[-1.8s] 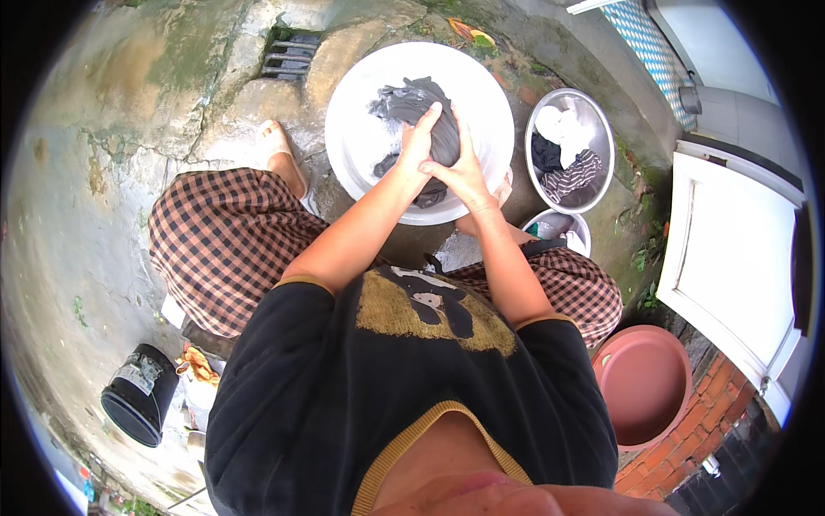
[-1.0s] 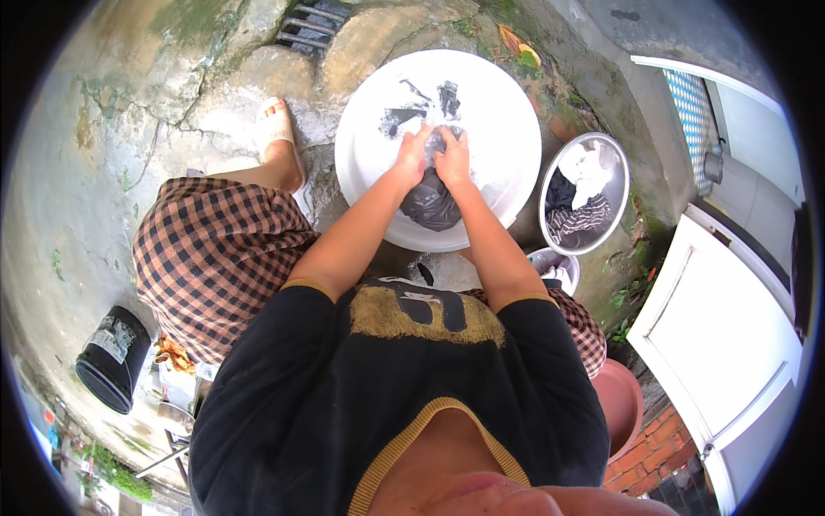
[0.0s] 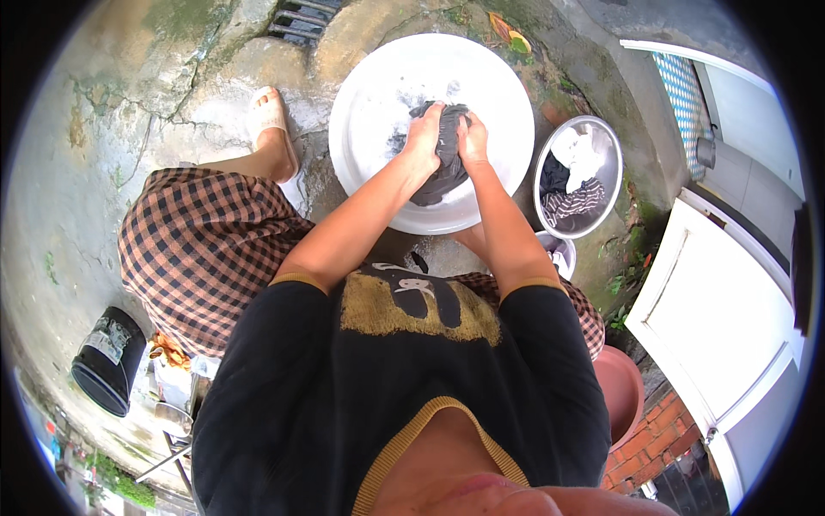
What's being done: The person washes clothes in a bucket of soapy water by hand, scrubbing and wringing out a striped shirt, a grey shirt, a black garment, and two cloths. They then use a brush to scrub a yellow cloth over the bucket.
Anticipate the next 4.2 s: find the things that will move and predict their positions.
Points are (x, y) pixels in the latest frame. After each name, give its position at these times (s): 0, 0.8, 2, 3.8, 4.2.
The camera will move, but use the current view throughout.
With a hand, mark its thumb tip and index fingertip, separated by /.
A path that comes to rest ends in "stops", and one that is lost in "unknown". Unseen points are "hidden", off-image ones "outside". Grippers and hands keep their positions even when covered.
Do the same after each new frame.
grey shirt: (445, 152) (412, 136) (489, 107) (424, 136) (429, 146)
left hand: (435, 103)/(448, 107) (405, 84)/(411, 84) (543, 76)/(544, 61) (412, 120)/(406, 126) (418, 106)/(459, 115)
right hand: (456, 114)/(452, 116) (424, 131)/(427, 106) (420, 148)/(442, 103) (446, 156)/(439, 116) (427, 190)/(427, 163)

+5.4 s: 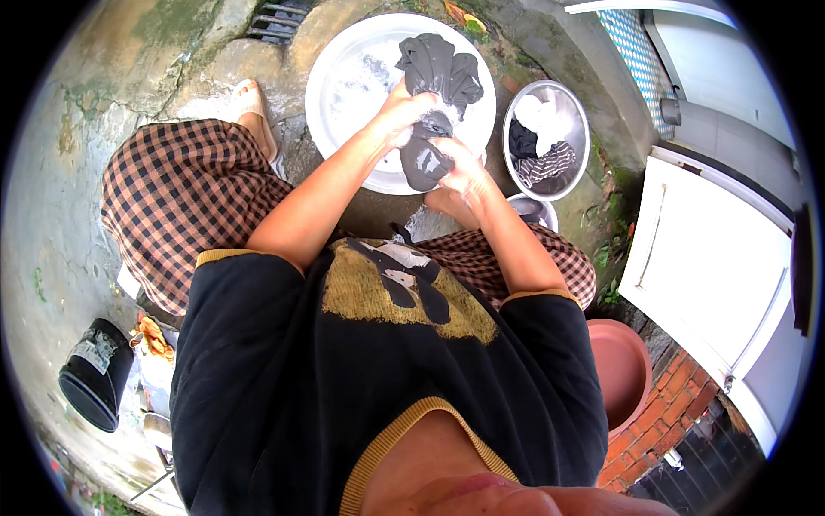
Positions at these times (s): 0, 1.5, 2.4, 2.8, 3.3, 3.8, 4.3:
grey shirt: (432, 110) (390, 114) (436, 116) (428, 118) (396, 116) (606, 125) (548, 145)
left hand: (434, 98)/(438, 77) (427, 119)/(418, 95) (450, 96)/(484, 128) (453, 103)/(454, 98) (413, 111)/(406, 88) (435, 129)/(440, 118) (399, 129)/(401, 123)
right hand: (429, 142)/(417, 128) (414, 77)/(430, 63) (531, 72)/(500, 36) (462, 63)/(462, 56) (437, 81)/(446, 56) (630, 137)/(646, 130) (558, 221)/(563, 219)

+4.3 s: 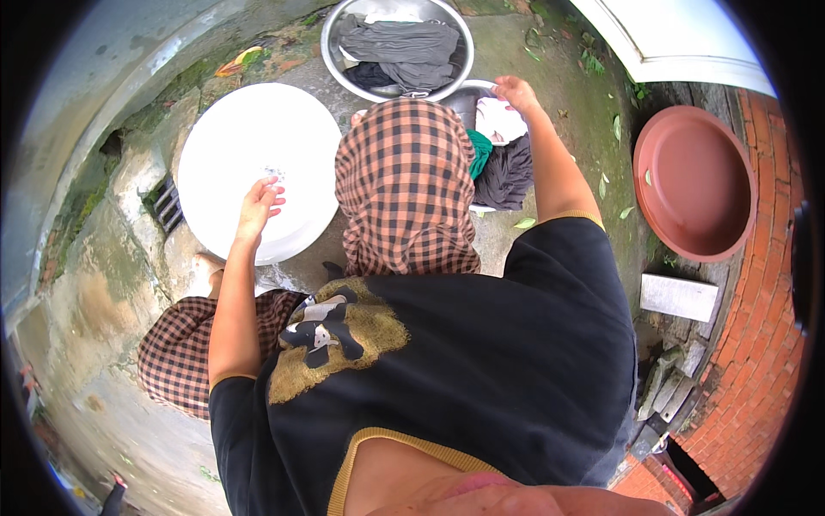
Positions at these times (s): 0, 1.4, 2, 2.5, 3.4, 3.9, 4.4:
black garment: (505, 174) outside (234, 148) (255, 157) (320, 196) (291, 171) (263, 177)
left hand: (274, 187)/(278, 179) (268, 168)/(272, 159) (186, 170)/(187, 169) (248, 170)/(228, 152) (300, 211)/(296, 205) (276, 187)/(261, 178) (237, 193)/(234, 184)
right hand: (490, 87)/(497, 79) outside (279, 107)/(279, 93) (305, 147)/(299, 134) (318, 185)/(324, 181) (275, 156)/(257, 143) (294, 173)/(281, 155)

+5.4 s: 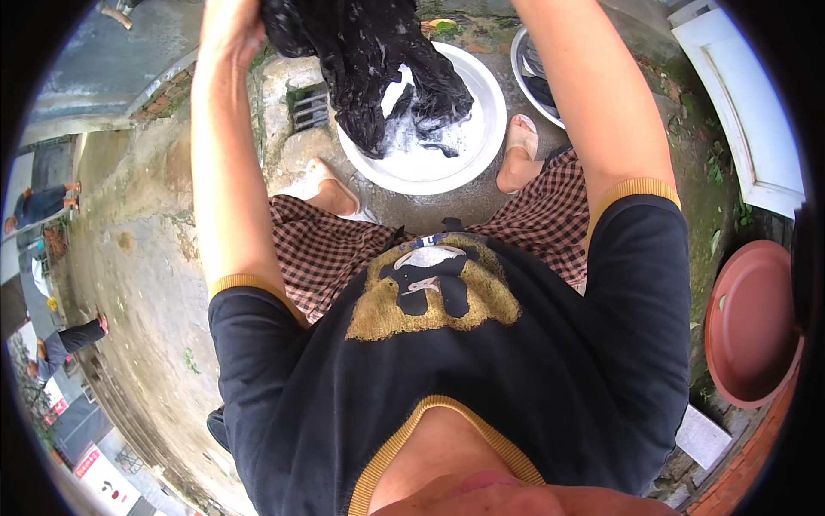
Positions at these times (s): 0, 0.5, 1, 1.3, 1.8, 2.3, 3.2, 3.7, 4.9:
black garment: (374, 58) (384, 51) (418, 112) (422, 122) (437, 170) (430, 112) (403, 138) (386, 114) (404, 118)
left hand: outside (303, 1)/outside (364, 100)/(354, 96) (417, 155)/(419, 121) (411, 171)/(407, 174) (384, 109)/(413, 115) (381, 126)/(398, 119) (402, 115)/(396, 108) (420, 161)/(414, 160)

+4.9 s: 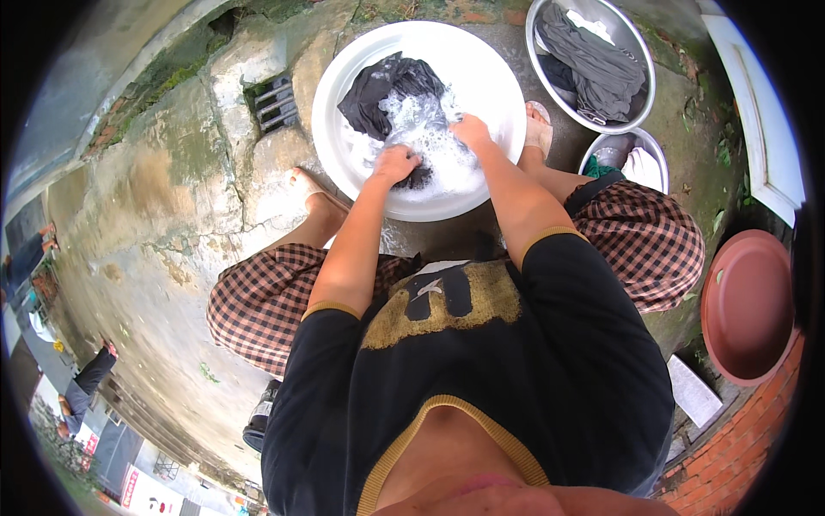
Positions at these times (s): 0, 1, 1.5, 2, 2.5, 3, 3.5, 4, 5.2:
black garment: (393, 103) (414, 126) (412, 133) (415, 133) (427, 123) (436, 141) (376, 126) (375, 135) (436, 129)
left hand: (418, 155)/(410, 152) (400, 106)/(415, 92) (394, 115)/(412, 106) (380, 103)/(380, 103) (414, 127)/(416, 100) (409, 105)/(408, 104) (380, 114)/(390, 101) (357, 116)/(376, 110) (415, 126)/(413, 103)
right hand: (449, 129)/(454, 110) (415, 89)/(420, 89) (397, 114)/(402, 111) (410, 111)/(411, 109) (445, 123)/(439, 92) (434, 109)/(435, 96) (388, 144)/(391, 136) (385, 152)/(390, 149) (433, 91)/(436, 94)

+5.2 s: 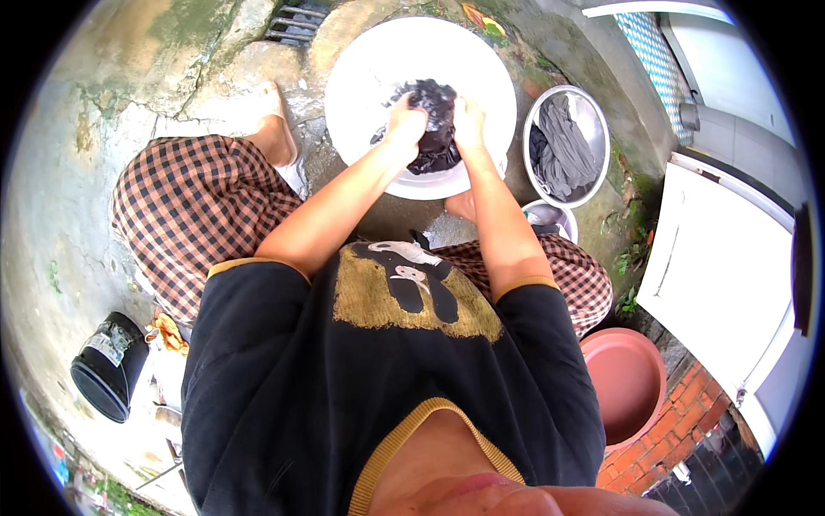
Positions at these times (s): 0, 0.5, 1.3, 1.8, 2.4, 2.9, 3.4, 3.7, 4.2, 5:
black garment: (433, 124) (425, 121) (403, 159) (405, 118) (404, 138) (394, 163) (426, 130) (421, 132) (467, 116) (404, 115)
left hand: (422, 111)/(430, 94) (422, 161)/(429, 125) (398, 130)/(394, 128) (397, 63)/(397, 71) (401, 162)/(395, 136) (377, 146)/(376, 148) (395, 152)/(398, 139) (397, 131)/(385, 140) (418, 101)/(418, 88) (381, 143)/(407, 118)
right hand: (454, 95)/(451, 99) (444, 129)/(456, 120) (406, 134)/(412, 132) (427, 97)/(431, 88) (400, 139)/(418, 123) (400, 146)/(406, 137) (424, 128)/(428, 119) (454, 116)/(452, 112) (562, 123)/(558, 99) (419, 135)/(412, 104)

